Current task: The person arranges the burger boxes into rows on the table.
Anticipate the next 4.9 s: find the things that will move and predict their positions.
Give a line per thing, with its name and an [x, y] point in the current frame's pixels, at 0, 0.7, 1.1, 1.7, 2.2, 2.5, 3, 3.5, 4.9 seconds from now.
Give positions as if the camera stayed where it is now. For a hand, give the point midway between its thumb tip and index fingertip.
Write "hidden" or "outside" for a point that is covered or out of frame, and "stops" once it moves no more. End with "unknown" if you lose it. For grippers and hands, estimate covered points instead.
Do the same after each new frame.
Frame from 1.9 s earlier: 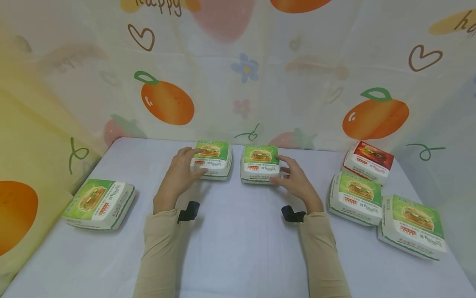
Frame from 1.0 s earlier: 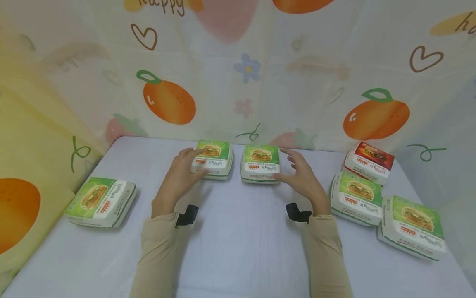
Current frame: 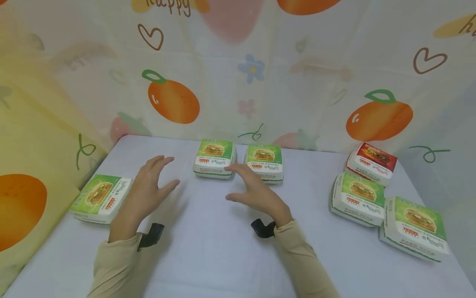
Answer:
green and white burger box: [103, 198] [103, 198] [103, 198] [103, 198] [108, 199] [108, 200] [107, 199] [112, 197] [140, 194]
left hand: [171, 171] [138, 177] [116, 177] [93, 182] [87, 188] [86, 189] [86, 193] [92, 192] [123, 189]
right hand: [222, 182] [194, 193] [175, 196] [159, 201] [142, 209] [133, 212] [120, 217] [118, 218] [157, 201]

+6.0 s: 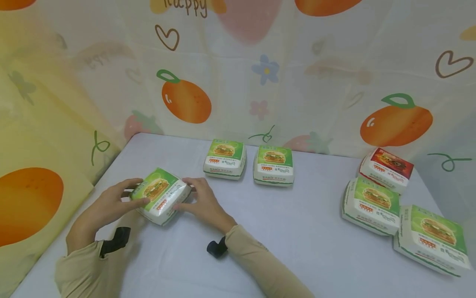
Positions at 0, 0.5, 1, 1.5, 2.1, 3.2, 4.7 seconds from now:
green and white burger box: [160, 195] [169, 194] [186, 199] [205, 203] [227, 203] [267, 186] [305, 165]
left hand: [144, 190] [152, 188] [167, 192] [186, 195] [209, 194] [241, 179] [277, 156]
right hand: [175, 192] [183, 193] [196, 199] [214, 204] [236, 206] [277, 191] [315, 172]

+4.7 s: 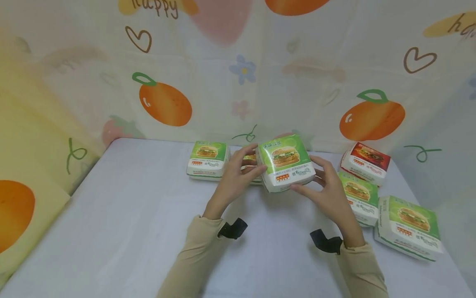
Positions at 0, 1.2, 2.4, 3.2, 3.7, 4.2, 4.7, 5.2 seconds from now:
green and white burger box: [286, 163] [304, 158] [309, 167] stops
left hand: [258, 156] [283, 168] [291, 180] [291, 183] stops
right hand: [296, 170] [315, 166] [312, 172] [318, 173] stops

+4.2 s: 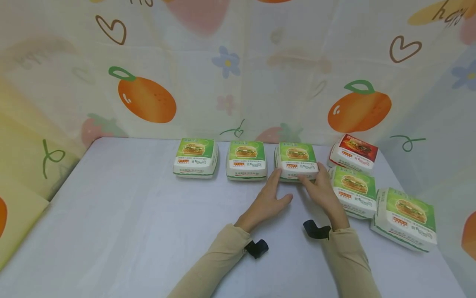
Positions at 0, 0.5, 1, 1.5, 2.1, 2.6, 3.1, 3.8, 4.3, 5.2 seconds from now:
green and white burger box: [353, 192] [353, 192] [353, 192] [353, 192] [353, 192] [353, 192] [353, 192] [353, 190] [356, 180] [336, 177]
right hand: [304, 167] [306, 167] [306, 167] [308, 164] [315, 173] [342, 187] [354, 191] [359, 192] [363, 186] [343, 183]

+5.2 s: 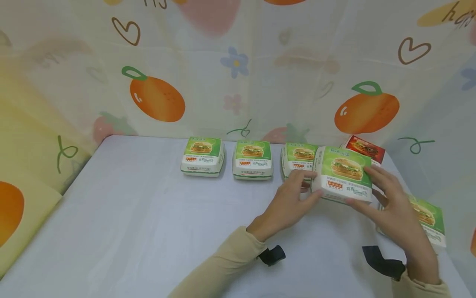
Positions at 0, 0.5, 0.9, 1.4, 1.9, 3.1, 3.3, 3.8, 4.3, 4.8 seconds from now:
green and white burger box: [343, 175] [324, 177] [307, 181] [285, 187] [267, 191] [218, 200] [210, 200] [193, 204] [187, 202] [185, 200]
left hand: [314, 184] [297, 186] [280, 191] [259, 198] [242, 204] [193, 211] [183, 210] [166, 208] [160, 205] [159, 202]
right hand: [349, 183] [332, 184] [313, 188] [290, 194] [273, 197] [230, 207] [222, 208] [206, 211] [201, 210] [200, 210]

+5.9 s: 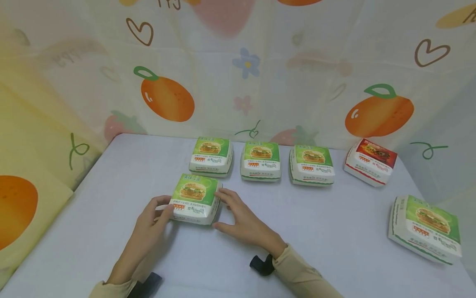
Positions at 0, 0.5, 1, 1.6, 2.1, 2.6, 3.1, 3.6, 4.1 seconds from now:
left hand: [169, 199] [169, 199] [170, 200] [165, 197] [179, 201] [214, 206] [244, 203] [270, 192] [290, 182]
right hand: [210, 208] [210, 207] [211, 208] [215, 206] [236, 202] [264, 199] [292, 193] [315, 185] [330, 179]

